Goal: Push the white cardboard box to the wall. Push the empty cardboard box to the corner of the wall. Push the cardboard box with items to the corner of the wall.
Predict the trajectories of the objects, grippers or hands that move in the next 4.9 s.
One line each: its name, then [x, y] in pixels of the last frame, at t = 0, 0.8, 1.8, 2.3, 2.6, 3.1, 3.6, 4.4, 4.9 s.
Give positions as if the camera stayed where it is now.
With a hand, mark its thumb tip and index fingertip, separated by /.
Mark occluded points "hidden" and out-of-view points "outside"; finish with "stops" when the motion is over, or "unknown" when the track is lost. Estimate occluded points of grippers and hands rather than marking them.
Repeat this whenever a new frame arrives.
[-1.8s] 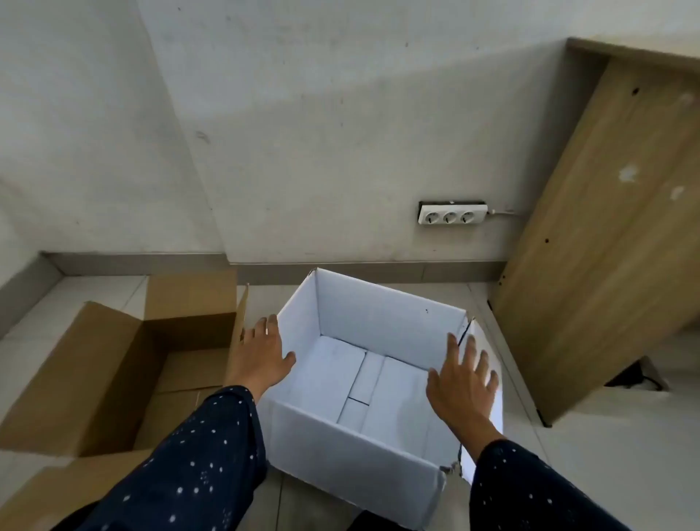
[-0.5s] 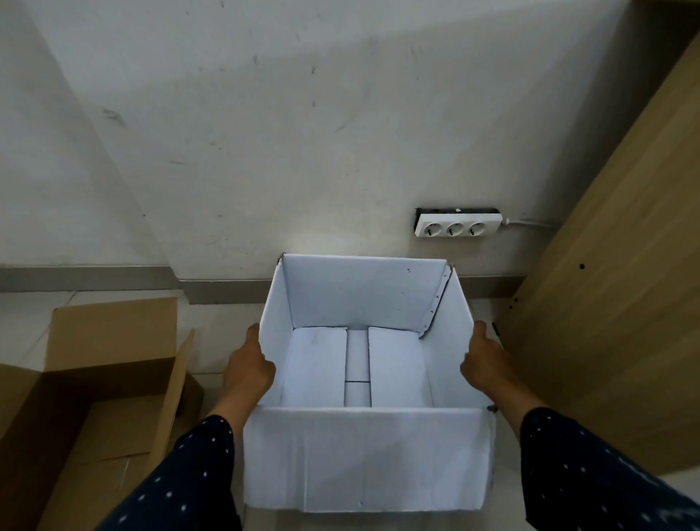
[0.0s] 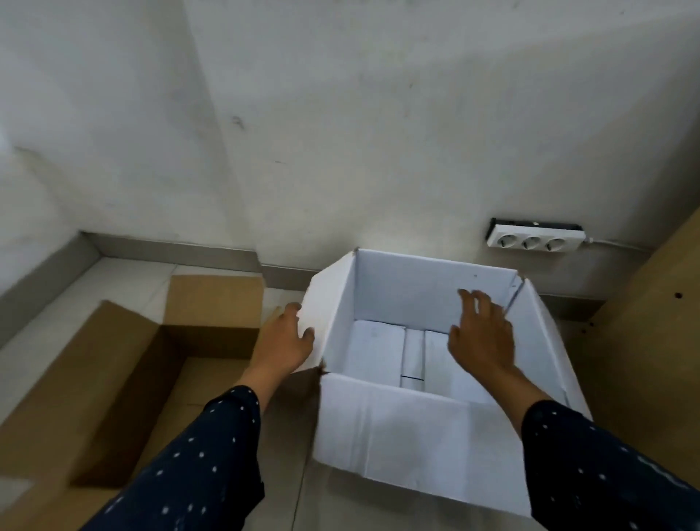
empty brown cardboard box: [153, 389] [211, 395] [197, 331] [224, 342] [226, 334] [236, 319] stops
left hand: [311, 327]/[299, 304] [39, 422]/[4, 399] [69, 378]/[67, 370] [87, 366]/[76, 356] [103, 363]/[93, 363] outside outside outside outside
right hand: [455, 329]/[464, 292] [224, 415]/[248, 356] [230, 351]/[271, 312] [254, 337]/[276, 316] [260, 319]/[284, 299] [54, 376]/[44, 334] outside/[57, 487] [17, 442]/[27, 427] outside

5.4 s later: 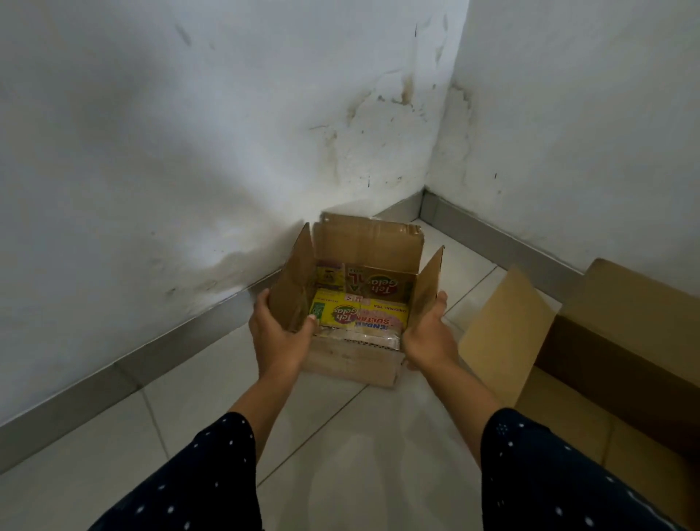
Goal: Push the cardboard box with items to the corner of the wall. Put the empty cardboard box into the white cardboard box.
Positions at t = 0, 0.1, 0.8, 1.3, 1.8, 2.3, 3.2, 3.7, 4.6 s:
empty brown cardboard box: [602, 378] [602, 378] [602, 378] [602, 378] [593, 426] [678, 370] outside outside outside
small cardboard box with yellow items: [359, 304] [368, 298] [376, 290] stops
left hand: [313, 313]/[271, 289] [332, 299]/[293, 274] [473, 284]/[447, 229] [556, 366]/[533, 302] [542, 351]/[526, 328] [692, 265]/[663, 262] unknown
right hand: [406, 323]/[444, 290] [405, 311]/[446, 284] [520, 299]/[553, 252] outside outside outside unknown

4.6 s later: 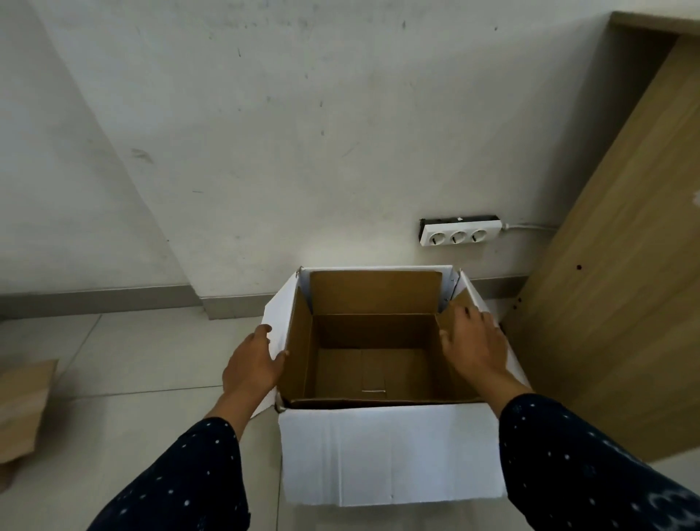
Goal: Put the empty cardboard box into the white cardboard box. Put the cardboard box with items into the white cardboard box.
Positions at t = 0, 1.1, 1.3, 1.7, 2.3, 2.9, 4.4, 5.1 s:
white cardboard box: [388, 416] [388, 416] [388, 416] [388, 416] [388, 416] [388, 416] [389, 415] [335, 377]
empty brown cardboard box: [374, 345] [374, 345] [374, 345] [374, 345] [374, 345] [374, 345] [376, 319] [337, 299]
small cardboard box with yellow items: [22, 416] [22, 416] [22, 416] outside [76, 348] [264, 253] [373, 354] [337, 333]
left hand: [289, 348]/[267, 326] outside outside outside outside [101, 298]/[95, 286] [307, 361]/[287, 324] [267, 334]/[243, 297]
right hand: [440, 331]/[456, 306] outside outside/[25, 401] outside/[19, 392] [98, 347]/[112, 330] [348, 262]/[358, 238] [446, 357]/[482, 324] [391, 327]/[422, 291]

